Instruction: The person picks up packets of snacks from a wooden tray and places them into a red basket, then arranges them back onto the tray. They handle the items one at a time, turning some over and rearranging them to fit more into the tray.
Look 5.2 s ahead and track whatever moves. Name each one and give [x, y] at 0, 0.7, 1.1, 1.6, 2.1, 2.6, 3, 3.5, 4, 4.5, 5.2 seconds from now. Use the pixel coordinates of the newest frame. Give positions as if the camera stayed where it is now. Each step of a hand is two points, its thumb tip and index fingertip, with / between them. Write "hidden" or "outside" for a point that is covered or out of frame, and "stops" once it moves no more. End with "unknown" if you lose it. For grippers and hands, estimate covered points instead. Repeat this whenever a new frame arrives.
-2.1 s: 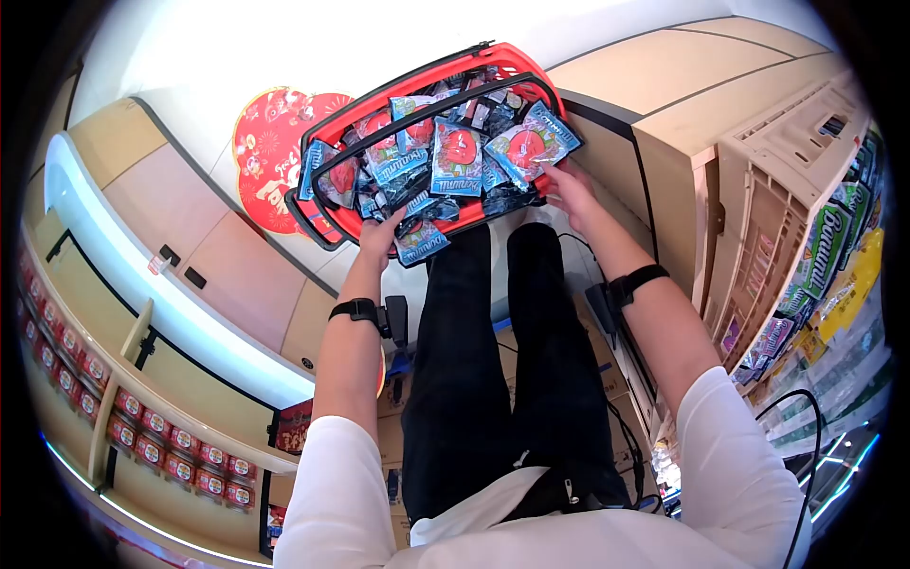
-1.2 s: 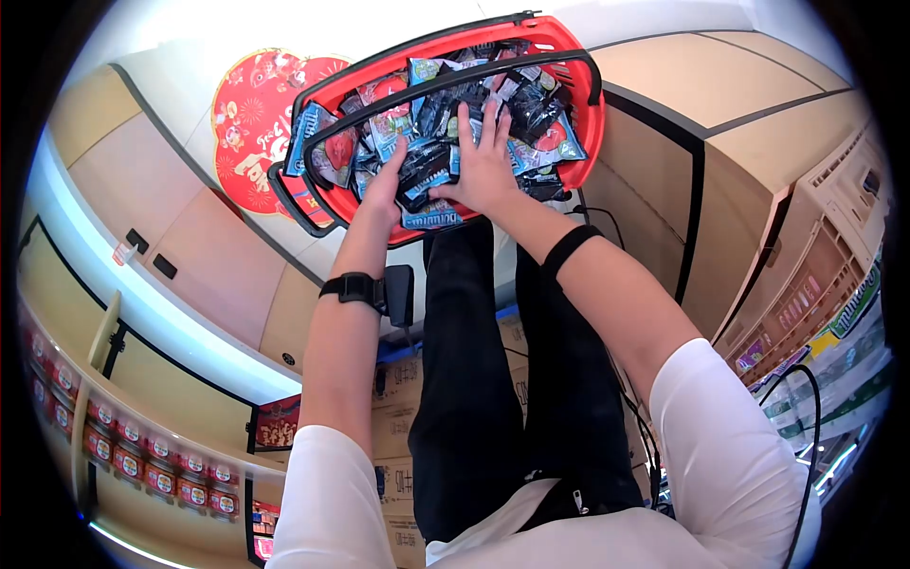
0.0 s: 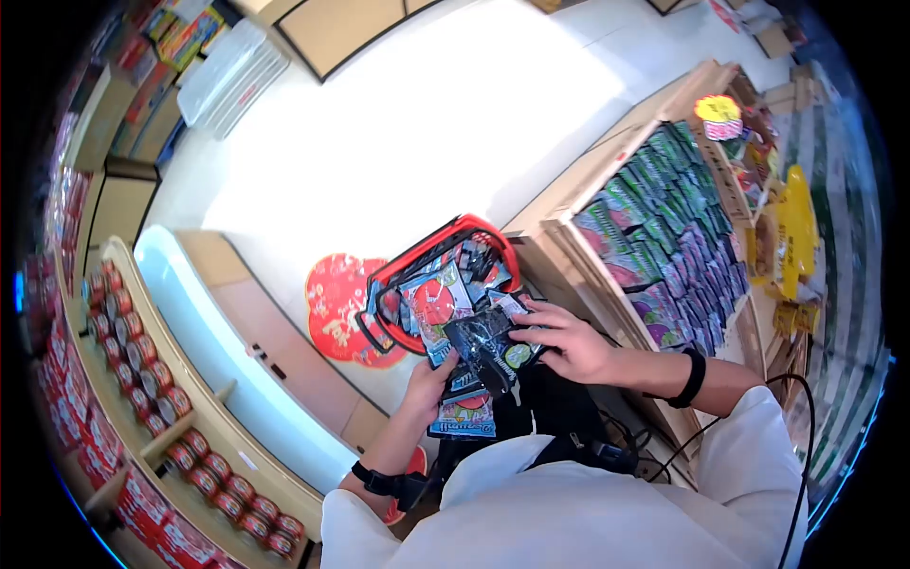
blue snack packet: [481, 346] [784, 438] [768, 401] [783, 381] [732, 390] [731, 379] [777, 359] [773, 334] [764, 321] [770, 317] [770, 317]
blue snack packet: [509, 327] [786, 411] [759, 381] [763, 353] [697, 378] [693, 374] [693, 374] [693, 374] [693, 374] [692, 374] [732, 323]
blue snack packet: [435, 304] [714, 266] [747, 328] [763, 312] [756, 282] [753, 273] [759, 280] [758, 297] [755, 310] stops
blue snack packet: hidden [665, 324] [688, 352] [718, 343] [708, 316] [696, 305] [699, 315] [701, 332] [700, 345] stops
blue snack packet: [462, 414] [624, 384] [657, 418] [694, 369] [683, 347] [677, 347] [682, 364] [687, 384] stops
left hand: [454, 347]/[463, 348] [672, 301]/[656, 297] [697, 341]/[678, 340] [732, 325]/[717, 319] [722, 296]/[707, 293] [708, 286]/[695, 285] [712, 296]/[696, 296] [713, 314]/[696, 317] [713, 330]/[695, 332] stops
right hand: [552, 347]/[517, 333] [763, 431]/[763, 421] [751, 390]/[747, 387] [759, 363]/[756, 360] [715, 387]/[712, 388] [697, 381]/[709, 375] [747, 351]/[744, 345] [744, 328]/[744, 321] [744, 310]/[740, 315] [697, 372]/[703, 351] [733, 329]/[742, 327]

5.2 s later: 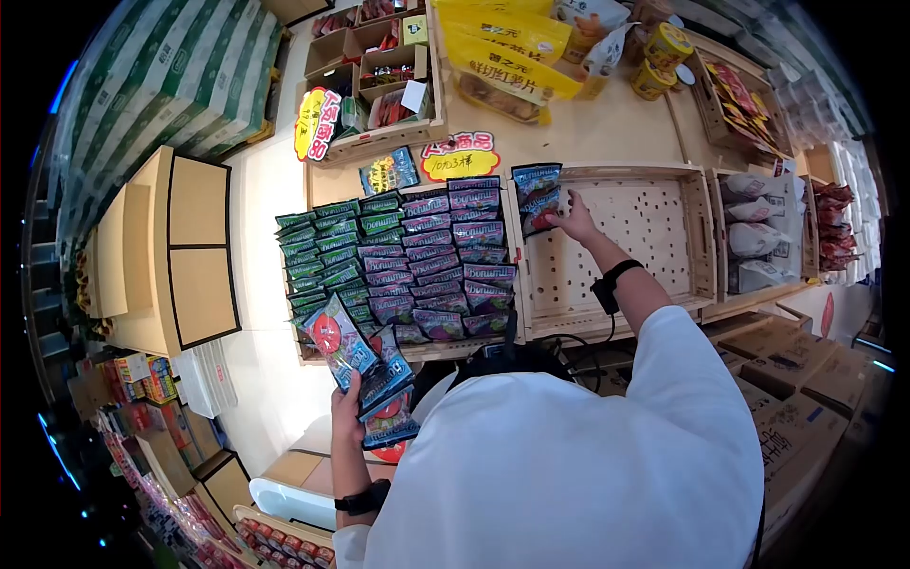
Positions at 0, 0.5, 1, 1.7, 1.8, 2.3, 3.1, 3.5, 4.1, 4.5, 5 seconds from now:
blue snack packet: [338, 341] [344, 334] [405, 289] [559, 227] [565, 226] [554, 222] [540, 208] stops
blue snack packet: [381, 374] [379, 375] [419, 352] [408, 318] [395, 310] [375, 314] [412, 310] [428, 287] [559, 243] [546, 237] [541, 224]
blue snack packet: hidden hidden [449, 349] [448, 334] [439, 329] [418, 329] [456, 328] [459, 319] [386, 297] [378, 298] [433, 289]
blue snack packet: [388, 421] [386, 421] [397, 395] [401, 385] [396, 384] [384, 386] [401, 379] [421, 362] [377, 362] [374, 363] [402, 356]
left hand: [354, 369]/[366, 369] [353, 363]/[366, 364] [401, 330]/[405, 327] [409, 327]/[413, 318] [398, 325]/[402, 319] [377, 328]/[382, 325] [411, 320]/[416, 315] [418, 310]/[429, 289] [371, 324]/[370, 300] [362, 323]/[360, 303] [406, 309]/[407, 286]
right hand: [544, 213]/[569, 186] [530, 197]/[546, 197] [470, 214]/[471, 200] [572, 237]/[568, 227] [573, 240]/[571, 233] [544, 240]/[576, 214] [474, 268]/[448, 241] [464, 281]/[447, 253] [564, 246]/[567, 241] [538, 245]/[562, 237] [504, 258]/[498, 219]

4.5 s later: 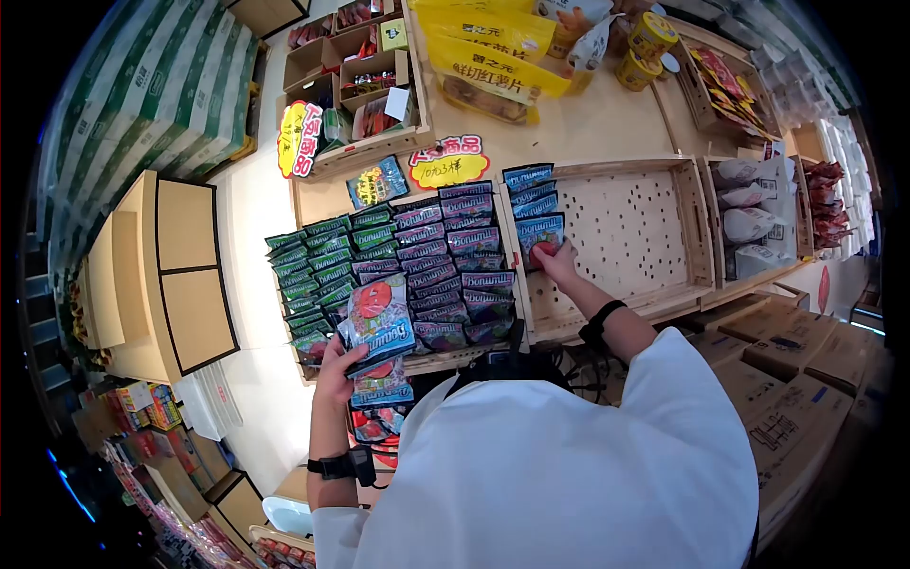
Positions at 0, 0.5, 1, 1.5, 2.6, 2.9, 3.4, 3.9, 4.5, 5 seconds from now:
blue snack packet: [378, 317] [434, 304] [547, 246] [546, 259] [542, 249] stops
blue snack packet: hidden [393, 313] [407, 312] [392, 320] [529, 262] [556, 273] [552, 273] [547, 272] stops
blue snack packet: [380, 383] [409, 373] [403, 369] [394, 374] [411, 342] [391, 345] [393, 341] [425, 328] [483, 276] [474, 322]
left hand: [364, 344]/[360, 323] [409, 328]/[407, 303] [402, 324]/[402, 302] [387, 328]/[386, 311] [401, 314]/[404, 301] [375, 317]/[376, 310] [382, 315]/[383, 306] [395, 301]/[398, 295] [428, 288]/[472, 293] [384, 345]/[390, 342]
right hand: [534, 247]/[557, 237] [504, 268]/[495, 229] [554, 265]/[561, 256] [541, 285]/[543, 273] [539, 261]/[532, 252] [567, 263]/[560, 260] [547, 266]/[574, 253] [546, 250]/[569, 232] [512, 303]/[505, 289] [497, 311]/[465, 293]

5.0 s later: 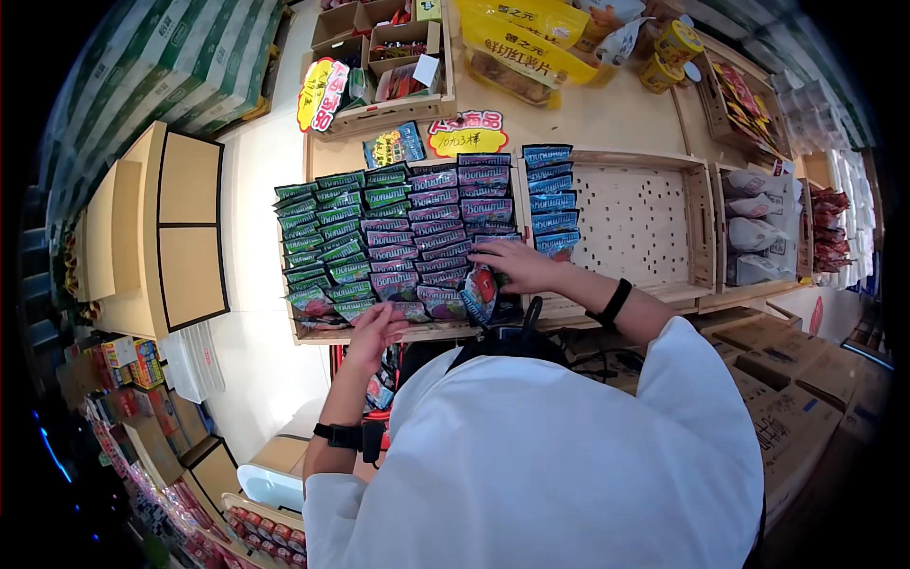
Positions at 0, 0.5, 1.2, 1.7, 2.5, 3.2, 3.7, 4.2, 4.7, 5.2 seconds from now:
blue snack packet: [481, 289] [521, 254] [564, 269] [546, 280] hidden hidden hidden hidden hidden hidden
black basket handle: hidden hidden hidden [327, 373] [344, 367] [361, 372] [344, 362] stops
bunch of blue snack packets: hidden hidden hidden hidden [365, 391] [357, 391] [375, 384] [368, 384] [377, 376] [384, 374]
left hand: [387, 303]/[393, 301] [359, 357]/[367, 356] [413, 457]/[408, 453] [390, 428]/[386, 427] [351, 393]/[335, 393] [365, 399]/[359, 392] [377, 387]/[375, 396] [372, 387]/[376, 390] [377, 387]/[369, 381] [387, 389]/[389, 381]
right hand: [505, 281]/[475, 257] [527, 257]/[528, 237] [558, 274]/[571, 257] [564, 305]/[574, 294] [531, 391]/[543, 376] [531, 394]/[541, 392] [529, 386]/[541, 385] [519, 380]/[530, 380] [422, 371]/[431, 364] [404, 325]/[413, 323]

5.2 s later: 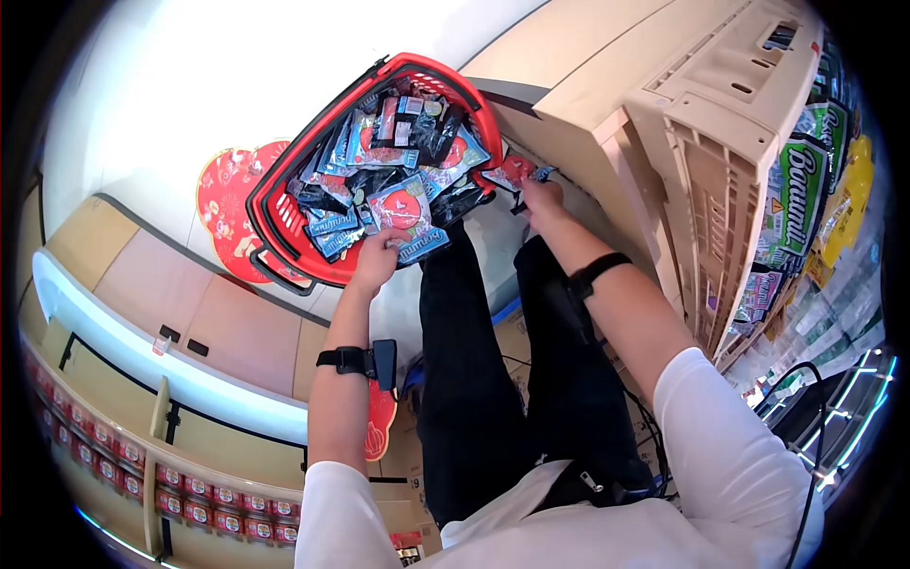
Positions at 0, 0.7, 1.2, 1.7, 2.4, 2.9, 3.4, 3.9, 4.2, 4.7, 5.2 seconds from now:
bunch of blue snack packets: [405, 218] [390, 224] [365, 235] [362, 235] [336, 241] [349, 272] [418, 408] [653, 366] [746, 449] [741, 456] [740, 447]
blue snack packet: [513, 174] [412, 255] [403, 256] hidden hidden hidden hidden hidden hidden hidden hidden
blue snack packet: [452, 161] [452, 161] [448, 164] [427, 212] [362, 225] [367, 251] [411, 360] [628, 289] [774, 365] [745, 397] [734, 405]
blue snack packet: hidden hidden hidden hidden hidden [436, 139] hidden [812, 437] [757, 370] [728, 328] [734, 327]
blue snack packet: hidden hidden hidden hidden hidden [403, 132] [773, 529] [811, 425] [751, 370] [752, 349] [752, 333]
left hand: [392, 248]/[403, 235] [402, 235]/[407, 234] [377, 247]/[377, 239] [379, 244]/[380, 238] [362, 240]/[367, 232] [362, 274]/[367, 264] [419, 422]/[411, 405] [620, 437]/[602, 363] [763, 460]/[772, 422] [750, 462]/[746, 441] [751, 458]/[743, 438]
right hand: [516, 174]/[520, 179] [411, 234]/[414, 254] [464, 147]/[479, 158] [448, 182]/[464, 178] [391, 166]/[405, 144] [441, 158]/[448, 145] unknown

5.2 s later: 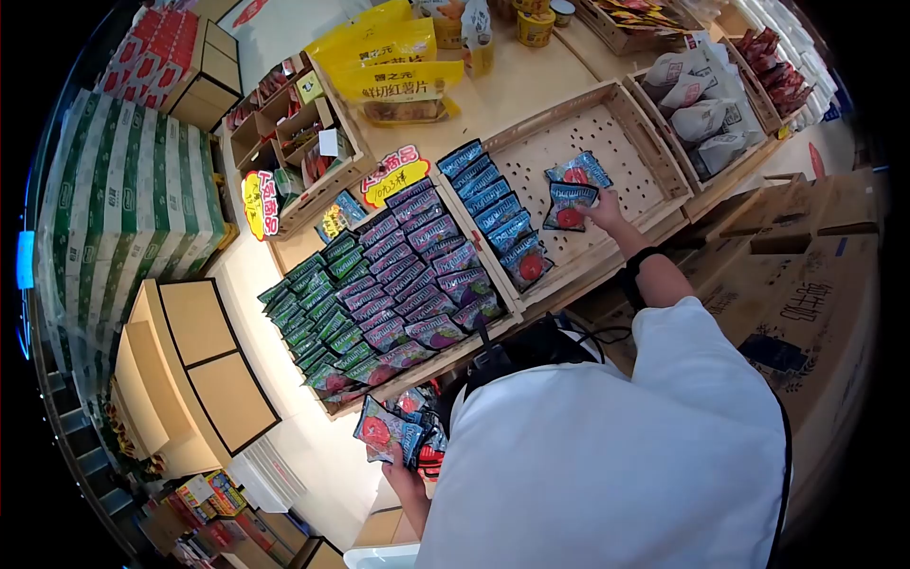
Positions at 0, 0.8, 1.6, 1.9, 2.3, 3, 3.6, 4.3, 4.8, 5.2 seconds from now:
bunch of blue snack packets: [401, 437] [409, 441] [412, 446] [404, 441] [401, 442] [403, 425] [398, 397] [388, 296] [384, 341] [382, 346]
blue snack packet: [384, 431] [390, 435] [394, 443] [388, 436] [385, 436] [386, 420] [373, 390] [429, 283] [532, 151] [509, 161]
blue snack packet: [570, 206] [538, 273] stops
blue snack packet: [580, 172] [580, 172] [580, 172] [580, 172] [574, 177] [513, 146] [505, 147] stops
left hand: [394, 441]/[392, 436] [403, 446]/[399, 440] [404, 451]/[401, 444] [399, 445]/[396, 438] [393, 444]/[391, 438] [395, 430]/[392, 425] [382, 405]/[380, 400] [399, 292]/[410, 290] [362, 337]/[370, 332] [361, 344]/[370, 341]
right hand: [577, 195]/[585, 186] [548, 278]/[540, 263] [524, 231]/[531, 229] [554, 192]/[562, 202] [588, 169]/[607, 172] [530, 148]/[537, 140] [514, 147]/[521, 132] [463, 269]/[444, 270] [529, 154]/[539, 154] [517, 167]/[521, 158]

